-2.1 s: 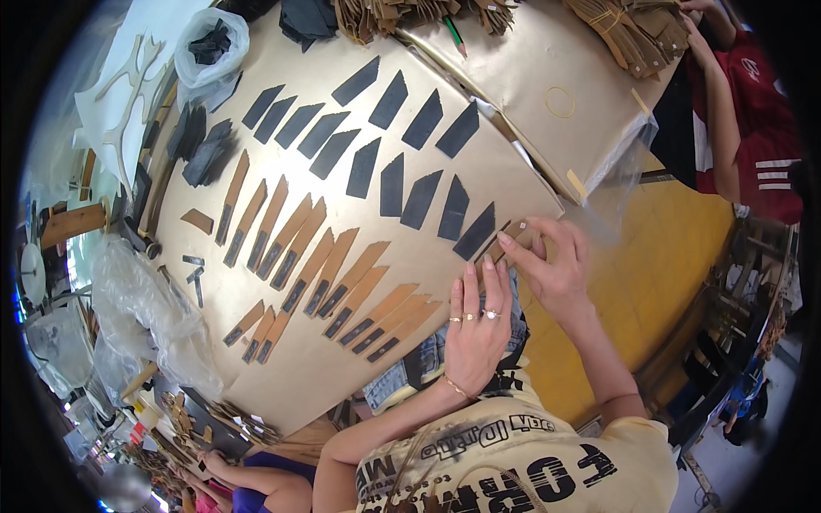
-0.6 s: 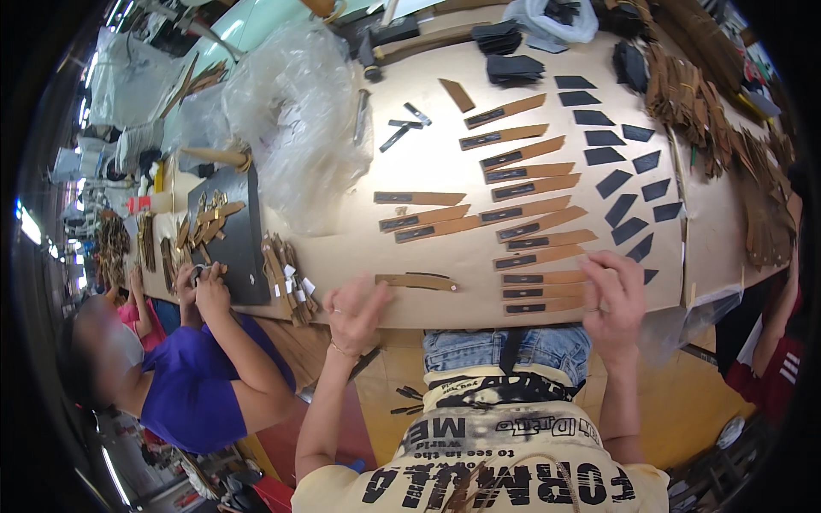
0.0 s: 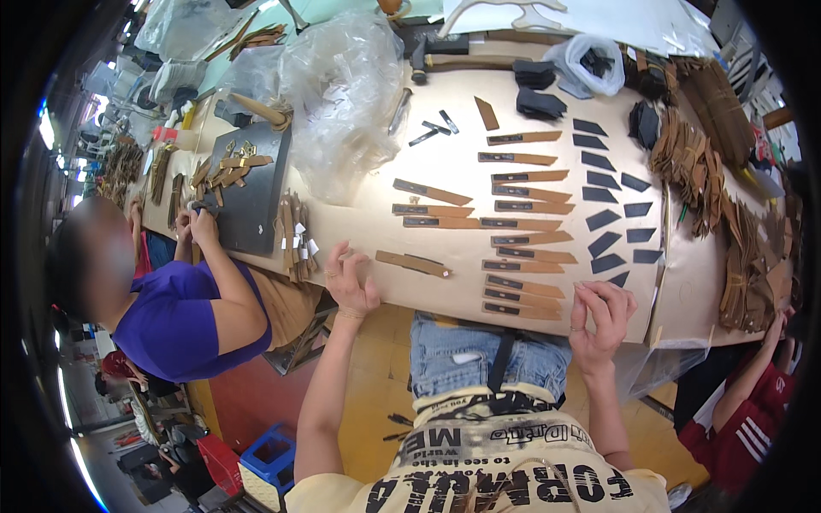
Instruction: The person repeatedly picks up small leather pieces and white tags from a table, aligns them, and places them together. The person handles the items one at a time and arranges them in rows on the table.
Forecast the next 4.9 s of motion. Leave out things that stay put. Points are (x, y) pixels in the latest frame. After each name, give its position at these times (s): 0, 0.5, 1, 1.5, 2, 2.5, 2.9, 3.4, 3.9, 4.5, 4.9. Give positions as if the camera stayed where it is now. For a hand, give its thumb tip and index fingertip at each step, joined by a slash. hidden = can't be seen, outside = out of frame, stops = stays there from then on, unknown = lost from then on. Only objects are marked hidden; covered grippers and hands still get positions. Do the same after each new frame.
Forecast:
brown leather strap with black backing: (413, 263) (415, 255) (421, 256) (429, 258) (433, 262) (434, 259) (434, 260) (433, 261) (440, 260) (428, 261) (425, 258)
small white tag: hidden hidden hidden hidden hidden hidden (350, 110) (318, 135) (412, 262) (410, 248) (409, 254)
left hand: (373, 275)/(362, 254) (395, 276)/(385, 268) (393, 273)/(400, 260) (416, 272)/(414, 264) (418, 273)/(413, 269) (366, 204)/(362, 194) (355, 118)/(348, 115) (312, 136)/(314, 132) (415, 249)/(412, 248) (403, 230)/(398, 232) (395, 262)/(397, 251)
right hand: (578, 298)/(580, 287) (414, 304)/(414, 278) (403, 281)/(410, 258) (428, 262)/(428, 263) (437, 267)/(436, 263) (438, 261)/(436, 262) (436, 261)/(433, 261) (435, 264)/(432, 266) (437, 263)/(435, 262) (398, 298)/(417, 261) (439, 292)/(443, 278)

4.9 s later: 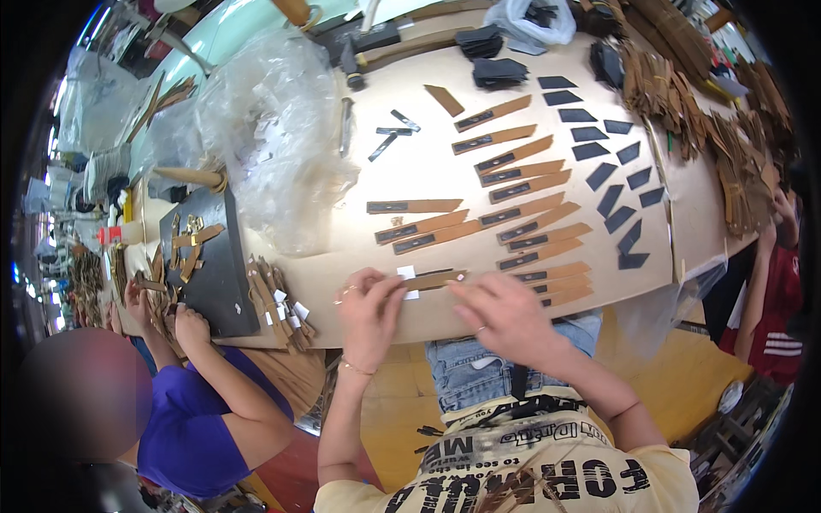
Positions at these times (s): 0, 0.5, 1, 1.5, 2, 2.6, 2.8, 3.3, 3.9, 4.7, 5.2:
brown leather strap: (561, 296) (554, 297) (567, 323) (604, 309) (628, 307) (625, 286) (621, 289) (618, 291) (615, 290) (618, 287) (618, 282)
black angled leather piece: (632, 260) (632, 260) (632, 260) (612, 271) (621, 276) stops
left hand: (395, 295)/(394, 282) (526, 323)/(532, 305) (540, 330)/(550, 323) (580, 318)/(585, 306) (601, 316)/(603, 303) (594, 294)/(602, 285) (586, 298)/(605, 286) (579, 304)/(606, 286) (579, 304)/(604, 285) unknown
right hand: (459, 313)/(458, 296) (567, 322)/(572, 298) (574, 337)/(577, 323) (601, 304)/(616, 273) (643, 306)/(643, 275) (631, 285)/(651, 259) (626, 287)/(646, 261) (627, 284)/(646, 260) (621, 287)/(642, 262) (637, 278)/(658, 260) (615, 308)/(624, 280)

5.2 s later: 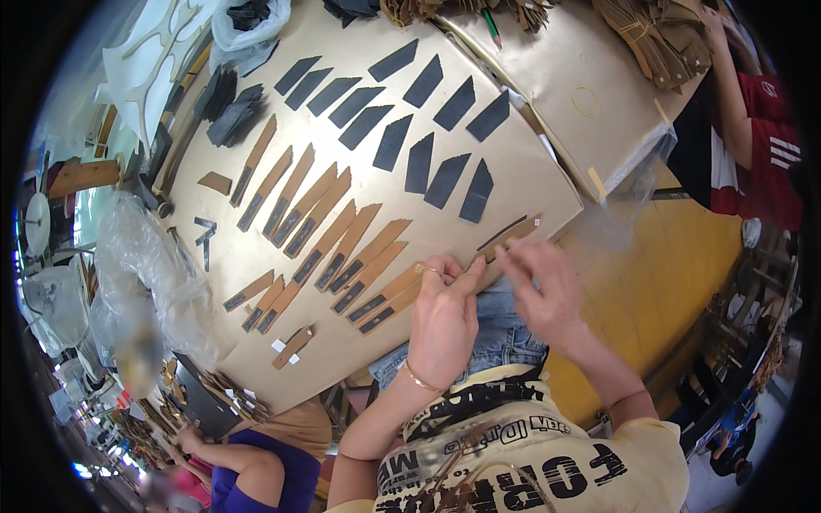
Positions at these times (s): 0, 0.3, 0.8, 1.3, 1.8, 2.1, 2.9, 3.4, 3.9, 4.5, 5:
brown leather strap: (498, 246) (501, 242) (516, 233) (517, 226) (511, 234) (509, 236) (508, 238) (503, 238) (496, 239) (493, 252) (309, 350)
small white tag: hidden hidden hidden hidden (142, 306) (122, 317) (485, 255) (485, 248) (475, 249) (361, 322) (295, 362)
left hand: (465, 286)/(481, 258) (482, 278)/(483, 250) (407, 277)/(402, 256) (171, 266)/(167, 275) (144, 303)/(138, 305) (124, 320)/(127, 315) (471, 247)/(470, 242) (476, 245)/(473, 250) (472, 272)/(462, 252) (497, 259)/(481, 225) (327, 346)/(312, 331)
right hand: (514, 273)/(502, 243) (498, 277)/(498, 245) (517, 241)/(517, 228) (522, 234)/(521, 221) (512, 242)/(512, 226) (509, 244)/(509, 228) (504, 243)/(506, 225) (498, 256)/(500, 236) (502, 279)/(486, 250) (529, 236)/(534, 226) (478, 284)/(472, 260)

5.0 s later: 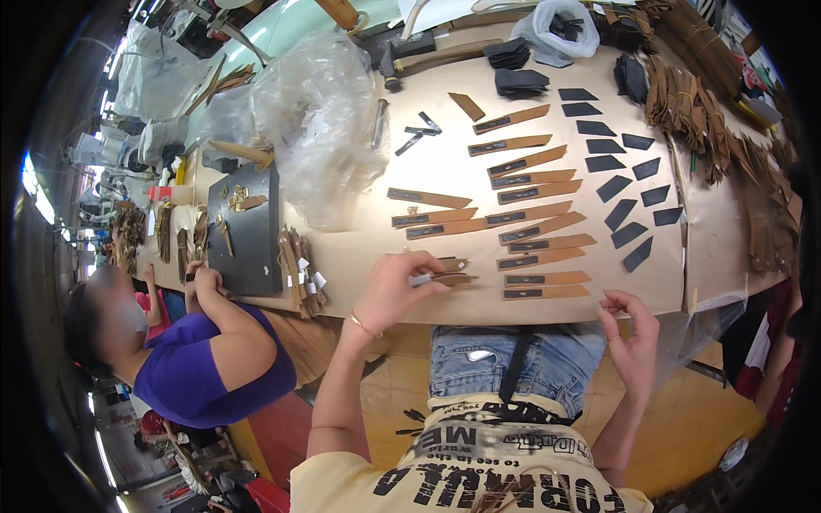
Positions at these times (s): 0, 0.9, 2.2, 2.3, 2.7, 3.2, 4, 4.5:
brown leather strap: (439, 280) (422, 275) stops
brown leather strap: (546, 292) (546, 292) (565, 326) (561, 319) (599, 323) (619, 316) (619, 285) (620, 283)
black angled leather piece: (638, 254) (638, 254) (638, 254) (638, 254) (625, 276) stops
small white tag: (419, 280) (406, 265) stops
left hand: (449, 289)/(444, 269) (290, 138)/(283, 141) (546, 334)/(531, 339) (550, 334)/(531, 337) (582, 334)/(558, 333) (592, 324)/(576, 322) (589, 295)/(580, 296) (589, 295)/(578, 298)
right hand: (602, 315)/(610, 296) (623, 315)/(631, 301) (582, 329)/(588, 309) (607, 315)/(617, 284) (607, 319)/(628, 287) (628, 317)/(652, 280) (629, 288)/(652, 258) (629, 286)/(652, 257)

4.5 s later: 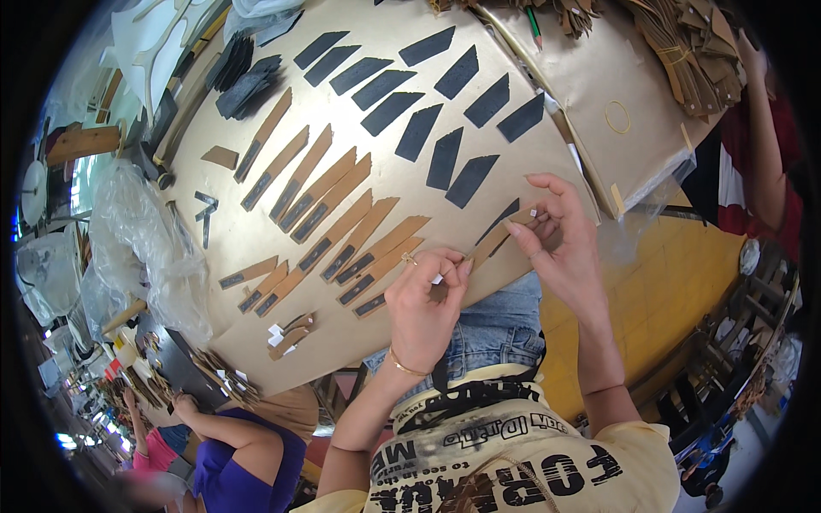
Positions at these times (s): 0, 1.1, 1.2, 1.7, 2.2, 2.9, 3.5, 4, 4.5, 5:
brown leather strap: (494, 241) (496, 242) (495, 242) (495, 240) (496, 236) (499, 232) (500, 228) (501, 225) stops
small white tag: (437, 280) (438, 274) (435, 273) (440, 272) (443, 273) (463, 271) (462, 268) (453, 270) (461, 262) (454, 256)
left hand: (465, 267)/(450, 282) (473, 276)/(453, 290) (469, 273)/(450, 287) (471, 268)/(459, 271) (473, 275)/(482, 251) (473, 286)/(477, 250) (473, 283)/(477, 249) (470, 265)/(474, 251) (479, 257)/(472, 246) (471, 267)/(473, 251)
right hand: (513, 230)/(529, 179) (511, 228)/(525, 177) (513, 227)/(526, 178) (510, 227)/(525, 179) (509, 226)/(526, 180) (525, 224)/(536, 183) (538, 219)/(526, 194) (491, 282)/(482, 249) (502, 243)/(502, 227) (506, 233)/(504, 216)

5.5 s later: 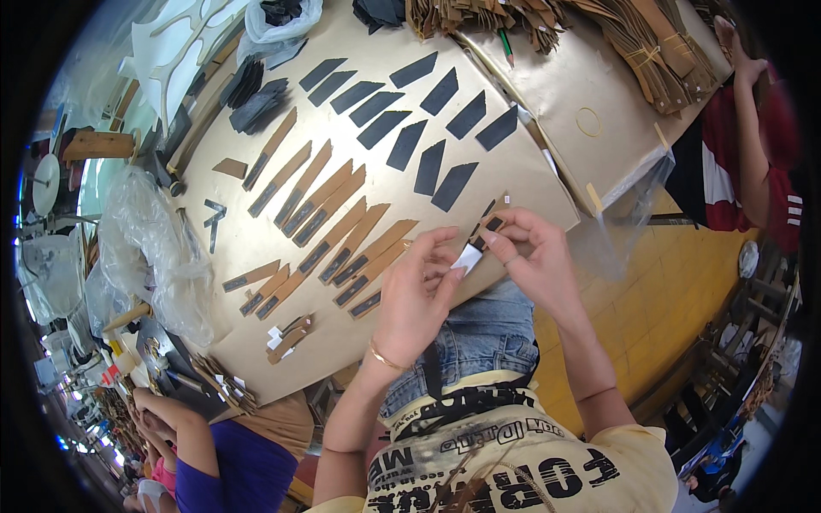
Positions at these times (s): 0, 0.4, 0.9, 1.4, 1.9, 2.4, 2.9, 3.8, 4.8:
brown leather strap: (488, 227) (488, 226) (488, 227) (484, 229) (482, 231) (333, 344) (286, 348) stops
brown leather strap: (251, 276) (251, 276) (251, 276) (251, 276) (251, 276) (251, 276) (262, 269) (464, 305) (486, 243)
black angled leather piece: (454, 186) (454, 186) (454, 186) (454, 186) (454, 186) (454, 186) (454, 186) (482, 222) (485, 224)
small white tag: (467, 259) (474, 258) (474, 256) (462, 248) (395, 290) (333, 327) (283, 356) stops
left hand: (461, 271)/(452, 226) (456, 253)/(454, 219) (460, 234)/(460, 195) (447, 255)/(452, 241) (485, 240)/(463, 210) (356, 339)/(349, 325) (251, 281)/(244, 270) (425, 317)/(438, 307) (451, 273)/(460, 258)
right hand: (487, 238)/(488, 223) (487, 238)/(488, 225) (489, 251)/(487, 233) (470, 285)/(472, 264) (513, 205)/(520, 166) (459, 295)/(453, 261) (451, 279)/(443, 260) (483, 267)/(488, 226) (493, 243)/(507, 193)

